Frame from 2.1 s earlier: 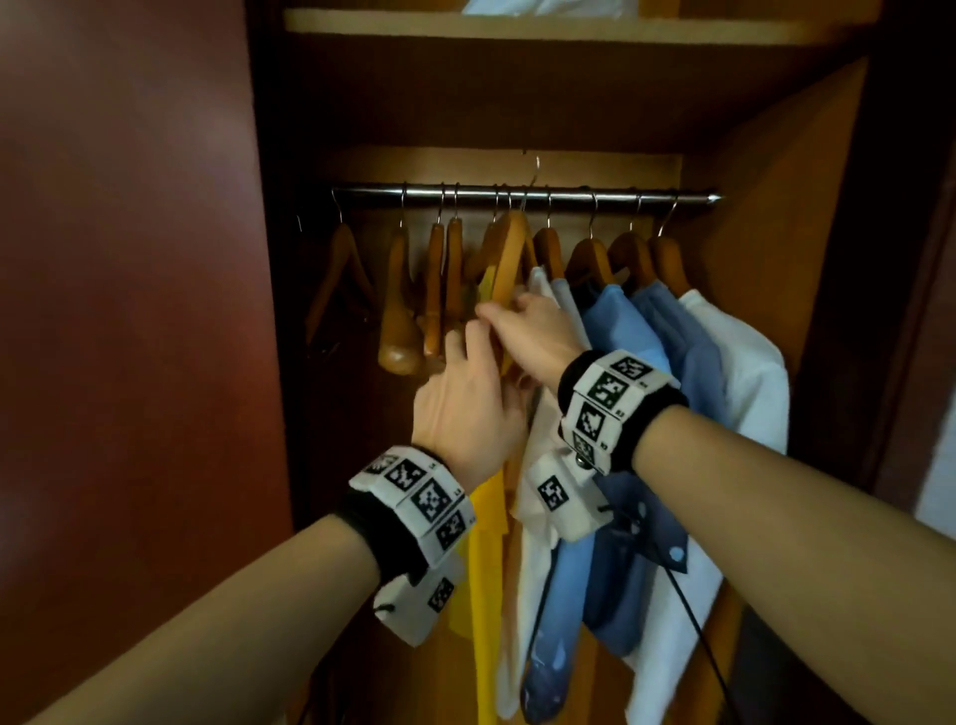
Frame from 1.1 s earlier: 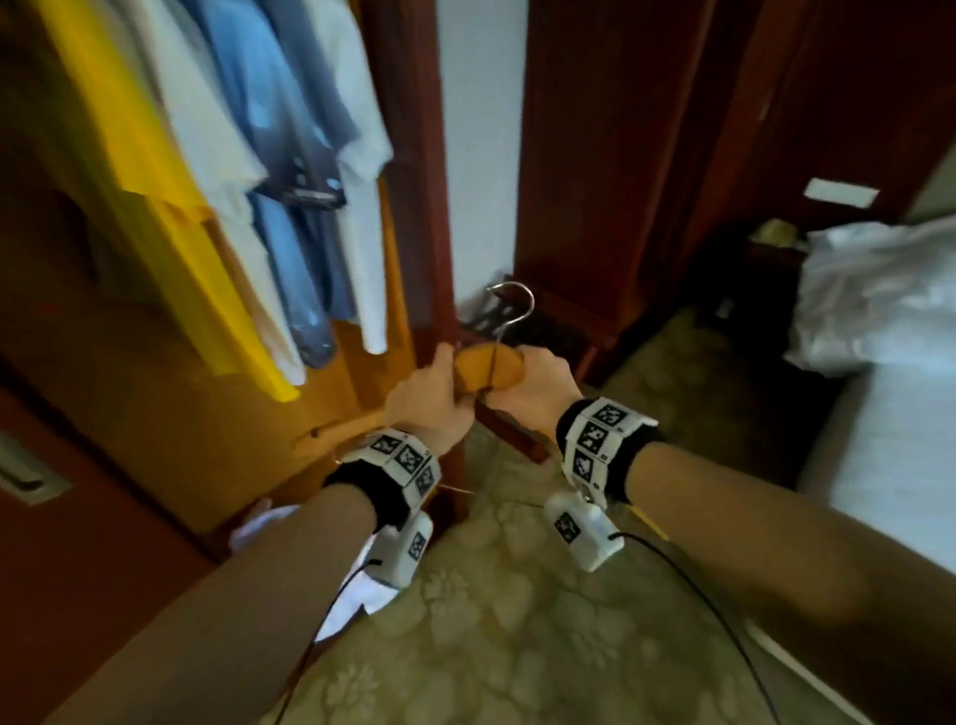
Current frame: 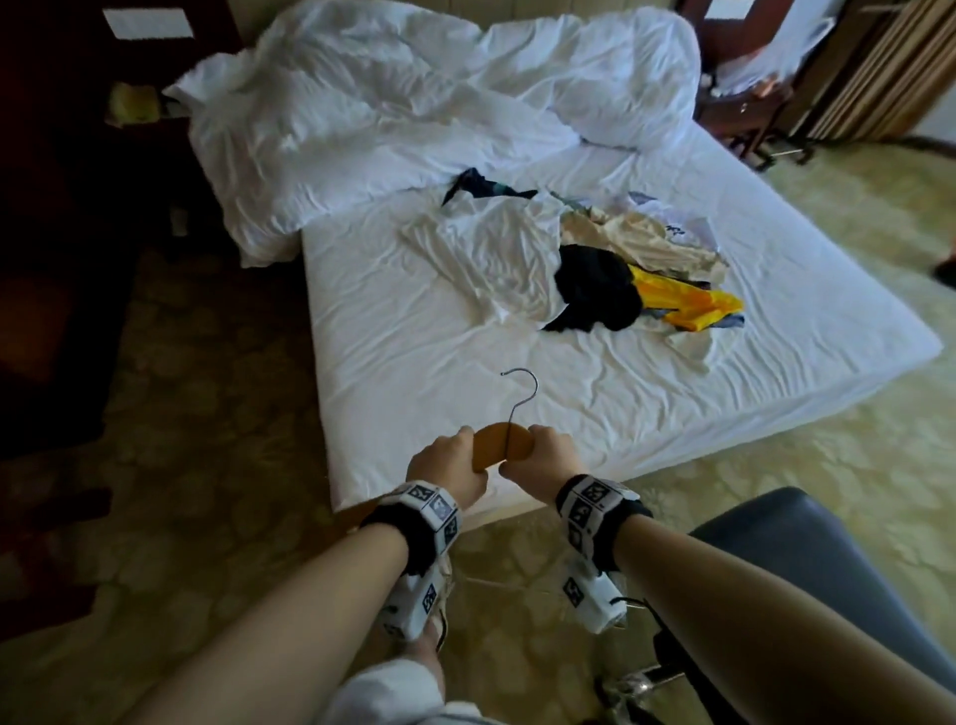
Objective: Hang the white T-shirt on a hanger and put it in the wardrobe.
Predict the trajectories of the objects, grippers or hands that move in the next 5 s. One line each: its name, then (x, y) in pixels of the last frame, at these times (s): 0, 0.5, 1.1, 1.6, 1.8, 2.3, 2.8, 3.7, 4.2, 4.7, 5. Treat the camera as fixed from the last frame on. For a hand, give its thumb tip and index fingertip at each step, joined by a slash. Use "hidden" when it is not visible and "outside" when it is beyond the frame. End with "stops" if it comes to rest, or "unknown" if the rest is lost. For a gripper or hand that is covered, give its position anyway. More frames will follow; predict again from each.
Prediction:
wooden hanger with metal clips: (502, 444) (579, 315) (614, 253) (603, 260) (602, 263) (589, 267) (596, 253) outside outside outside (639, 3)
white T-shirt with small chest print: (493, 254) (493, 254) (493, 254) (484, 262) (486, 265) (488, 261) (496, 244) (550, 167) (579, 138) (556, 148) (541, 149)
left hand: (479, 468)/(472, 452) (554, 325)/(552, 315) (602, 268)/(608, 243) (554, 320)/(537, 311) (546, 313)/(536, 318) (555, 318)/(544, 316) (542, 265)/(540, 266) outside outside outside outside
right hand: (506, 469)/(517, 458) (576, 333)/(586, 329) (613, 235)/(609, 257) (599, 254)/(600, 267) (601, 257)/(597, 268) (585, 255)/(584, 261) (592, 244)/(594, 241) outside outside outside (621, 25)/outside

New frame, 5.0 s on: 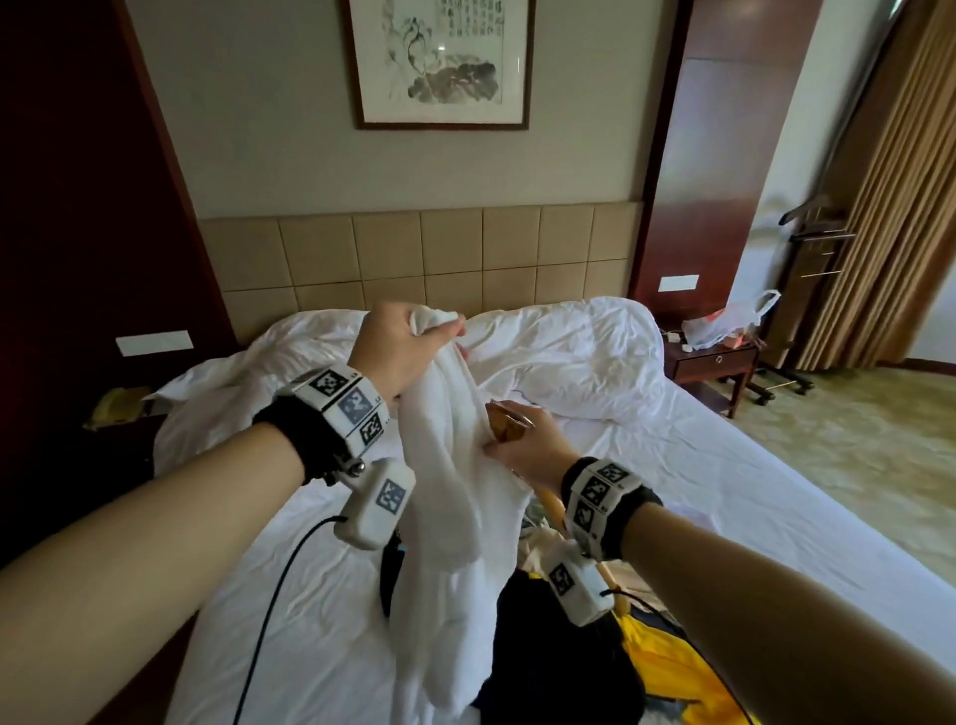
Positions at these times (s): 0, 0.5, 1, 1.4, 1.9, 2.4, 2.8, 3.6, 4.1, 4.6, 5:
wooden hanger with metal clips: (508, 426) (492, 369) (544, 380) (542, 392) (610, 234) (550, 332) (546, 367) (561, 380) (561, 402) (554, 386) (563, 453)
white T-shirt with small chest print: (453, 516) (460, 540) (493, 546) (496, 540) (444, 551) (443, 552) (437, 560) (422, 571) (445, 581) (449, 560) (446, 578)
left hand: (463, 318)/(454, 334) (410, 461)/(404, 459) (421, 464)/(442, 468) (413, 431)/(436, 406) (419, 430)/(461, 383) (413, 407)/(435, 363) (379, 402)/(398, 377) (398, 421)/(421, 376) (385, 421)/(393, 375) (416, 412)/(447, 382) (351, 439)/(359, 390)
right hand: (489, 451)/(477, 414) (499, 389)/(469, 357) (549, 399)/(522, 366) (545, 413)/(517, 378) (589, 261)/(590, 256) (528, 342)/(527, 349) (527, 379)/(527, 381) (544, 392)/(541, 398) (541, 417)/(541, 428) (542, 389)/(529, 396) (546, 466)/(544, 473)

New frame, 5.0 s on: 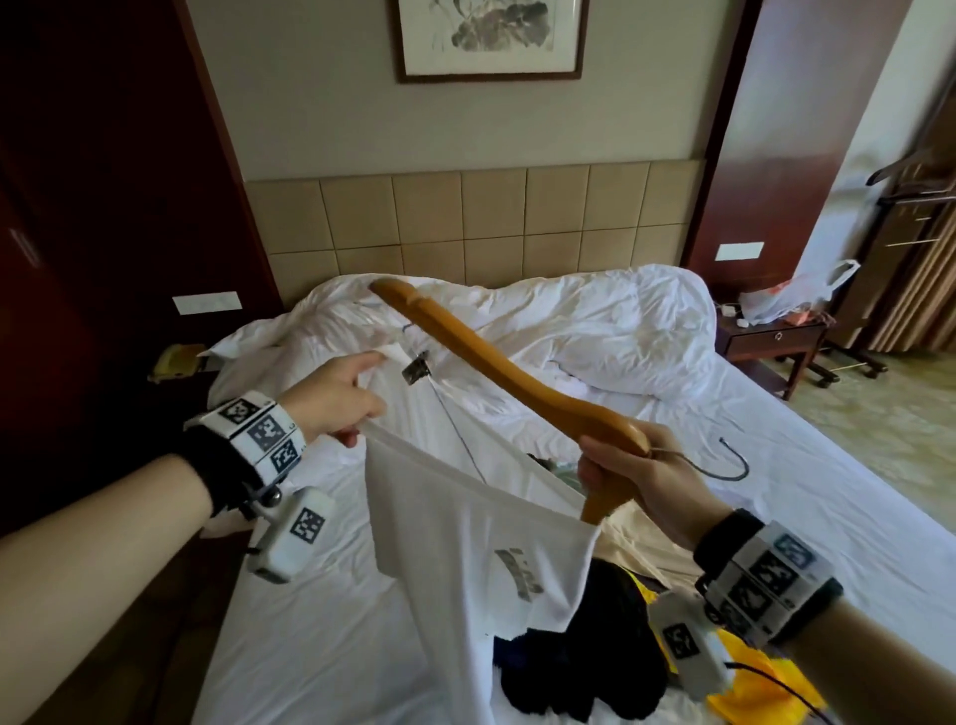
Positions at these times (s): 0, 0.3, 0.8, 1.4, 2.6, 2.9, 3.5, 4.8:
wooden hanger with metal clips: (597, 429) (594, 473) (574, 446) (505, 416) outside hidden hidden hidden
white T-shirt with small chest print: (471, 546) (493, 579) (522, 602) (520, 611) outside outside hidden hidden
left hand: (378, 403)/(387, 353) (359, 422)/(399, 407) (471, 448)/(496, 450) (466, 467)/(452, 462) outside unknown
right hand: (577, 442)/(575, 450) (585, 496)/(567, 475) (541, 468)/(535, 469) (595, 498)/(601, 491) (304, 577)/(290, 547) outside unknown

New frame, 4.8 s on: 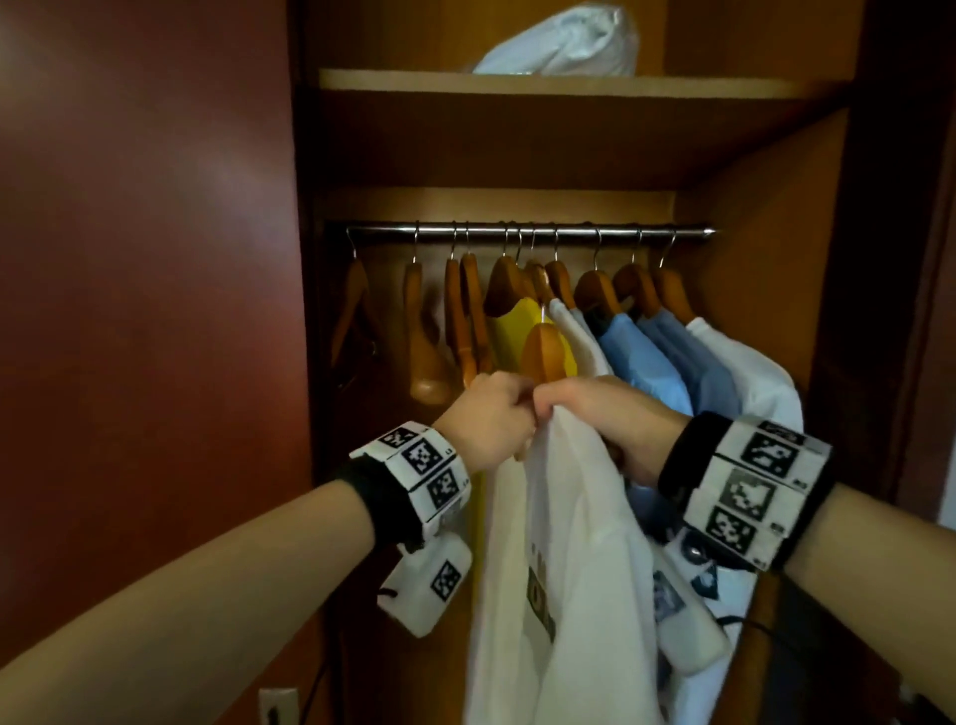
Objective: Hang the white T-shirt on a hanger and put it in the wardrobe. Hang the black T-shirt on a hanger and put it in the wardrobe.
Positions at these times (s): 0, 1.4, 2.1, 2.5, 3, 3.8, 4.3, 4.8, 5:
wooden hanger with metal clips: (544, 353) (492, 283) (493, 283) (493, 283) (493, 283) hidden hidden hidden hidden
white T-shirt with small chest print: (568, 583) (489, 428) (505, 478) (505, 478) (505, 478) hidden hidden hidden hidden
wooden hanger with wooden crossbar: (474, 299) (466, 277) (496, 244) (467, 355) outside hidden hidden hidden hidden
left hand: (535, 412)/(555, 421) (465, 335)/(460, 299) (506, 310)/(488, 262) (466, 451)/(460, 410) (744, 656)/(670, 536) unknown
right hand: (538, 422)/(541, 419) (481, 304)/(497, 322) (504, 290)/(507, 331) (455, 426)/(452, 422) outside unknown

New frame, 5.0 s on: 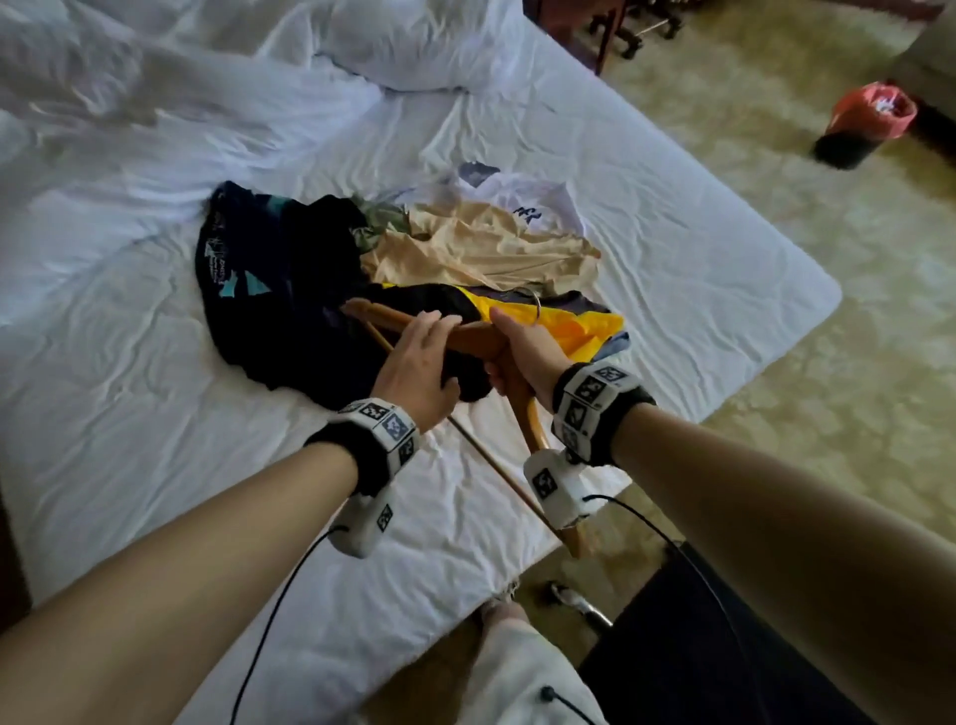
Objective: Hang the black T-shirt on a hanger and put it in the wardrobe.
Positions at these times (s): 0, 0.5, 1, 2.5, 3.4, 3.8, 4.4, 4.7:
wooden hanger with wooden crossbar: (481, 339) (468, 305) (463, 315) outside outside outside outside outside
black T-shirt with graphic print: (299, 292) (299, 292) (320, 298) (349, 221) (287, 261) (304, 285) (318, 237) (322, 239)
left hand: (454, 380)/(454, 318) (398, 390)/(380, 362) (391, 342)/(389, 357) (288, 193)/(278, 201) outside outside (60, 232)/(144, 118) (27, 97)/(74, 20)
right hand: (492, 309)/(485, 350) (465, 293)/(463, 314) (455, 305)/(450, 317) outside outside outside outside outside

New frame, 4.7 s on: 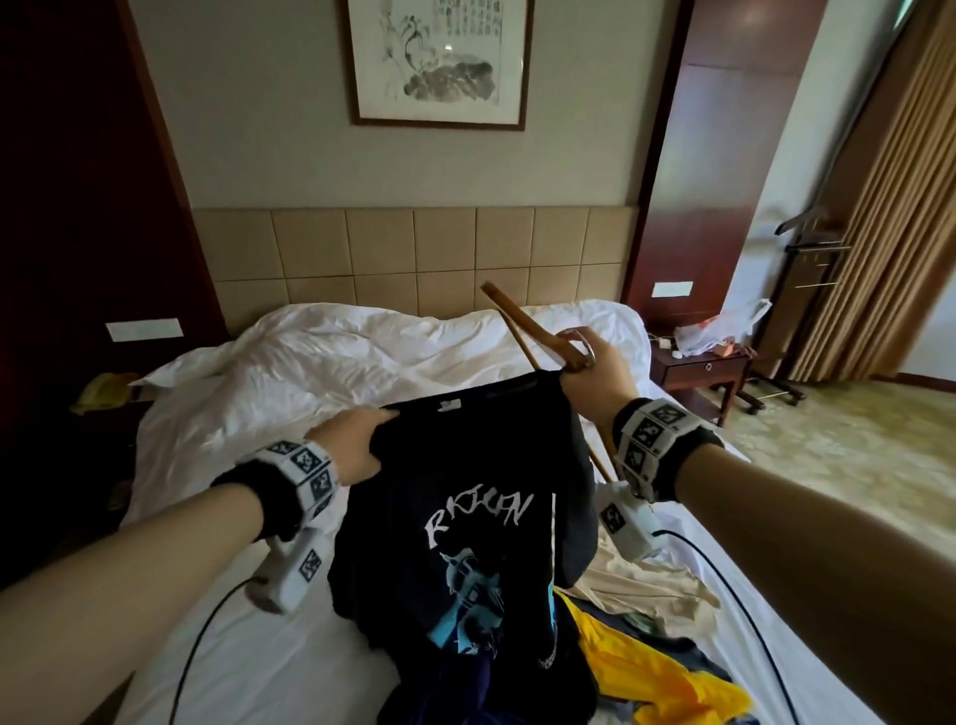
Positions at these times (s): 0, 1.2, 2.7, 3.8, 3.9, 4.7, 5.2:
wooden hanger with wooden crossbar: (572, 356) (505, 369) (512, 375) (533, 294) (525, 308) (526, 414) (526, 415)
black T-shirt with graphic print: (471, 531) (437, 550) (446, 540) (462, 573) (455, 570) (422, 543) (410, 544)
left hand: (383, 455)/(412, 425) (383, 359)/(399, 352) (310, 403)/(344, 352) (373, 456)/(382, 435) (374, 453)/(383, 431) (394, 411)/(412, 405) (391, 386)/(413, 376)
right hand: (573, 379)/(553, 340) (488, 383)/(482, 377) (491, 387)/(495, 400) (513, 312)/(506, 298) (502, 324)/(494, 311) (505, 426)/(505, 427) (504, 419)/(502, 442)

